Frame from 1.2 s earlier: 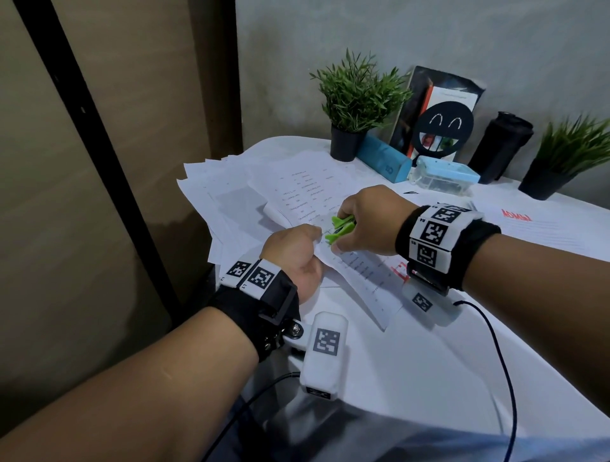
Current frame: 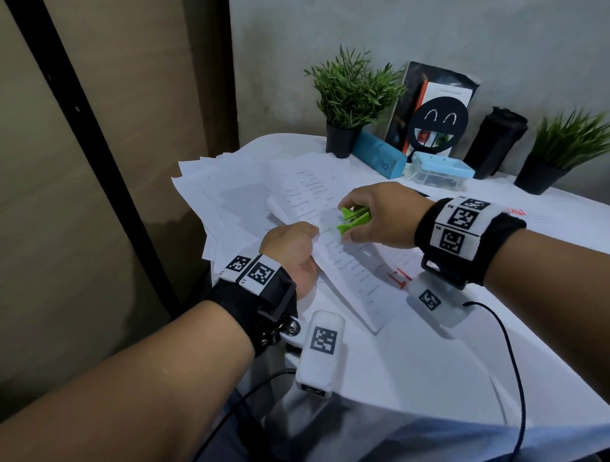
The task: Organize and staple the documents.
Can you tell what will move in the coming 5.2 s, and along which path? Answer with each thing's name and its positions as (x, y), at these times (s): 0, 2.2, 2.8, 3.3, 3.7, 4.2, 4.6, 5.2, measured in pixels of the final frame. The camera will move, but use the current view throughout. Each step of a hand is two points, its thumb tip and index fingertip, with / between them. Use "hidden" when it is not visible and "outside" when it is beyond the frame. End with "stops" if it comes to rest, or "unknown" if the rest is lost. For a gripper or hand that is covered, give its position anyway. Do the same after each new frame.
green staple remover: (355, 219) (489, 289) stops
paper set marked I.T: (335, 229) hidden hidden (338, 163) (384, 136) (375, 124) (385, 125) (385, 112)
right hand: (341, 236)/(340, 211) outside outside outside (513, 154)/(505, 147) (545, 124)/(531, 126) (537, 118)/(546, 119) (567, 99)/(544, 125)

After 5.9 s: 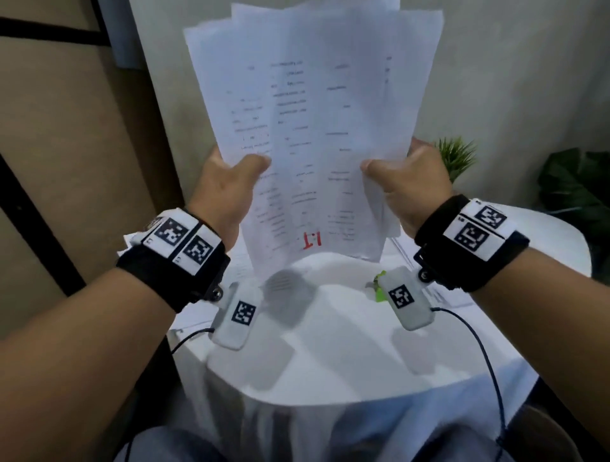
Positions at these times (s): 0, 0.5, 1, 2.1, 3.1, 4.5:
paper set marked I.T: (315, 138) (326, 188) (326, 223) (306, 226) (332, 217) (208, 200)
left hand: (265, 160)/(269, 142) (277, 207)/(278, 180) (290, 224)/(288, 198) (260, 193)/(270, 181) (295, 229)/(300, 208) (181, 131)/(177, 135)
right hand: (363, 166)/(360, 154) (369, 211)/(374, 190) (373, 219)/(376, 201) (403, 194)/(389, 202) (368, 240)/(368, 219) (338, 212)/(363, 211)

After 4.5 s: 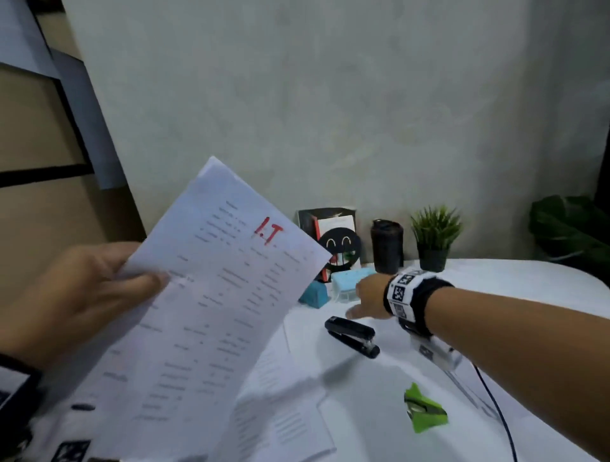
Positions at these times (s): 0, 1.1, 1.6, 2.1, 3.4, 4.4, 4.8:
green staple remover: (423, 410) (423, 410) (423, 410) (423, 410) (423, 410) (375, 414) (364, 395)
paper set marked I.T: (195, 319) (258, 339) (264, 371) (181, 349) (430, 402) stops
paper set marked I.T: (281, 405) (281, 405) (281, 405) (281, 405) (281, 405) (287, 390) (351, 450)
black stapler: (352, 336) (416, 151) (391, 189) (360, 326) (353, 363) stops
left hand: (155, 277)/(152, 277) (199, 303)/(211, 304) (214, 317)/(225, 321) (143, 330)/(154, 318) (254, 403)/(240, 397) (242, 338)/(239, 360) (341, 412)/(340, 417)
right hand: (343, 313)/(369, 304) (428, 117)/(408, 125) (380, 168)/(377, 212) (347, 320)/(365, 321) (515, 322)/(541, 301) (331, 401)/(333, 393) (327, 376)/(333, 378)

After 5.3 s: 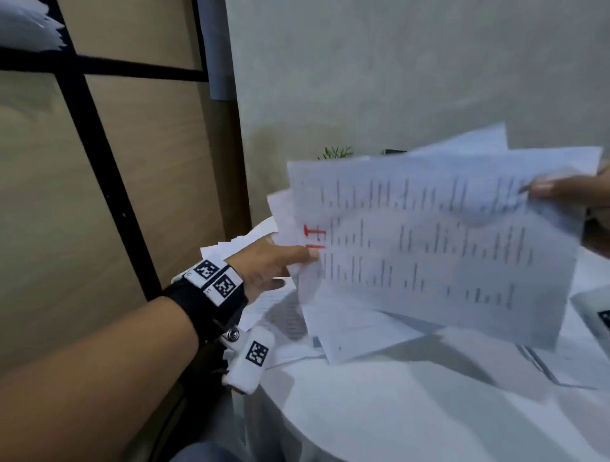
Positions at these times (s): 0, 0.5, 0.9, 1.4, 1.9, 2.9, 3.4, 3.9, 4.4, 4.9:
green staple remover: hidden hidden hidden (369, 314) (363, 297) (380, 287) (448, 358) stops

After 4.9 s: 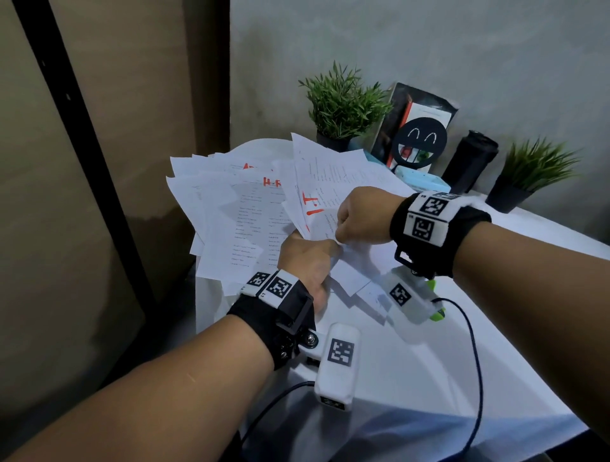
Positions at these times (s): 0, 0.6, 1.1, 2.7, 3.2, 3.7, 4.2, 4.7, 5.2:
green staple remover: (434, 300) (434, 300) (434, 300) (434, 300) (434, 300) (434, 300) (434, 300) (434, 300) (422, 291)
paper set marked I.T: (343, 195) (350, 195) (340, 201) hidden hidden (363, 216) (413, 156) (360, 204) (326, 213)

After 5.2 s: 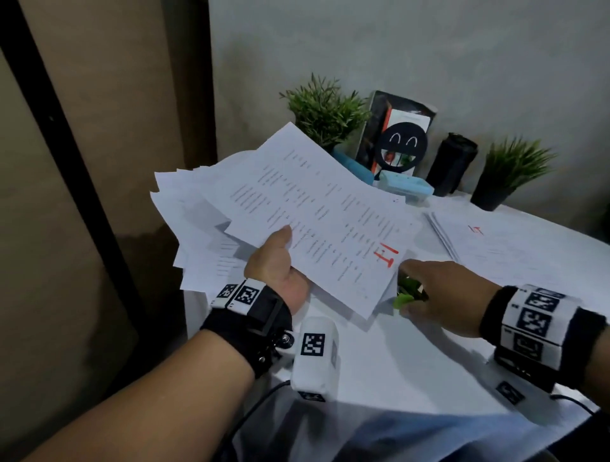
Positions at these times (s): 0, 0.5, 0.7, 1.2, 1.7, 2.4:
green staple remover: (408, 291) (414, 232) (347, 243) (332, 243) (327, 241) (409, 270)
paper set marked I.T: (310, 219) (323, 236) (315, 228) (315, 227) (310, 223) (323, 238)
left hand: (296, 227)/(305, 226) (311, 249)/(316, 240) (310, 251)/(313, 237) (314, 249)/(315, 244) stops
right hand: (397, 311)/(399, 288) (400, 243)/(396, 225) (335, 259)/(336, 239) (319, 256)/(323, 233) (315, 253)/(325, 237) (403, 270)/(411, 258)

